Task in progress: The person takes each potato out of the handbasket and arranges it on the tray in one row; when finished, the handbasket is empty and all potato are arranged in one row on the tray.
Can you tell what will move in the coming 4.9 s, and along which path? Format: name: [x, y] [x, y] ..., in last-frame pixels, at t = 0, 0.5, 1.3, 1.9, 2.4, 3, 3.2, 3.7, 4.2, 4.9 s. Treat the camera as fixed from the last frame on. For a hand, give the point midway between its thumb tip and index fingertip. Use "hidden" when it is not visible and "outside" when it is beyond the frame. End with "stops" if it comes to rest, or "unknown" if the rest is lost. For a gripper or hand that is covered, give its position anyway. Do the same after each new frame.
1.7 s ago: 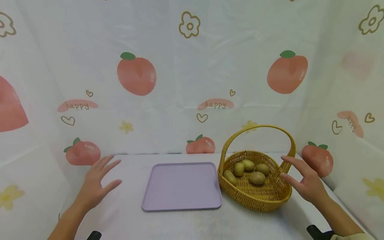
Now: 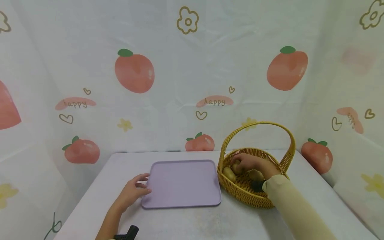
yellow-brown potato: [238, 167] [238, 168] [244, 164] [233, 170] [210, 166] [183, 174] [175, 178] [154, 189] [152, 190] [150, 191]
left hand: [148, 184] [145, 189] [143, 194] stops
right hand: [234, 169] [234, 170] [240, 169] [229, 172] [205, 169] [178, 177] [171, 182] [150, 190] [147, 191] [148, 193]

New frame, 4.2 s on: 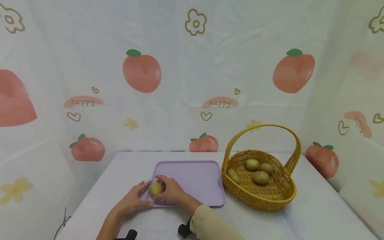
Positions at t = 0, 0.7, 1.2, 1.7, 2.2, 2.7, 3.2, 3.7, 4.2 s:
right hand: [152, 190] [153, 192] [161, 190] [184, 188] [210, 183] [231, 168] [232, 169] [229, 173] [228, 178]

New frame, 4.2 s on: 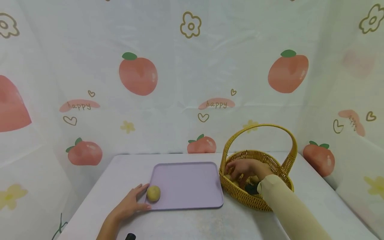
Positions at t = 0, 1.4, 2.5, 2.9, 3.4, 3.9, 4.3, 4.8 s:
yellow-brown potato: [231, 178] [235, 179] [230, 172] [216, 175] [200, 178] [187, 186] [175, 189] [167, 191]
right hand: [227, 179] [232, 186] [228, 174] [212, 177] [195, 178] [181, 188] [169, 191] [161, 192]

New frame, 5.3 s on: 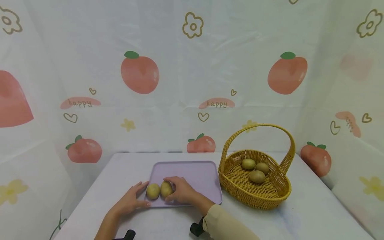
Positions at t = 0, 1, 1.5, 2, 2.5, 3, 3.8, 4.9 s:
right hand: [162, 192] [177, 194] [203, 182] [229, 166] [238, 155] [243, 160] [241, 168] [241, 164]

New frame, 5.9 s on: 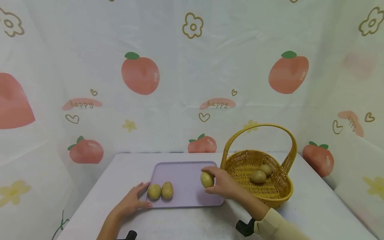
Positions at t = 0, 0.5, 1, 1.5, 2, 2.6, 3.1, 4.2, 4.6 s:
yellow-brown potato: [208, 180] [194, 185] [184, 187] [180, 189] stops
right hand: [202, 182] [188, 188] [178, 189] [174, 192] [175, 191] [193, 181] [217, 175] [248, 178] [249, 181]

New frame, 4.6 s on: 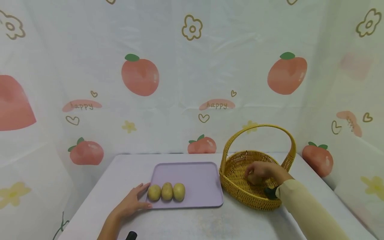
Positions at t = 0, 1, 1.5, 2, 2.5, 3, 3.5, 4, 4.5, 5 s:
brown potato: [255, 178] [236, 171] [221, 181] [202, 188] [193, 191] stops
right hand: [249, 181] [231, 174] [216, 183] [196, 190] [187, 191] [186, 192] [192, 186] [216, 173] [236, 160] [249, 158]

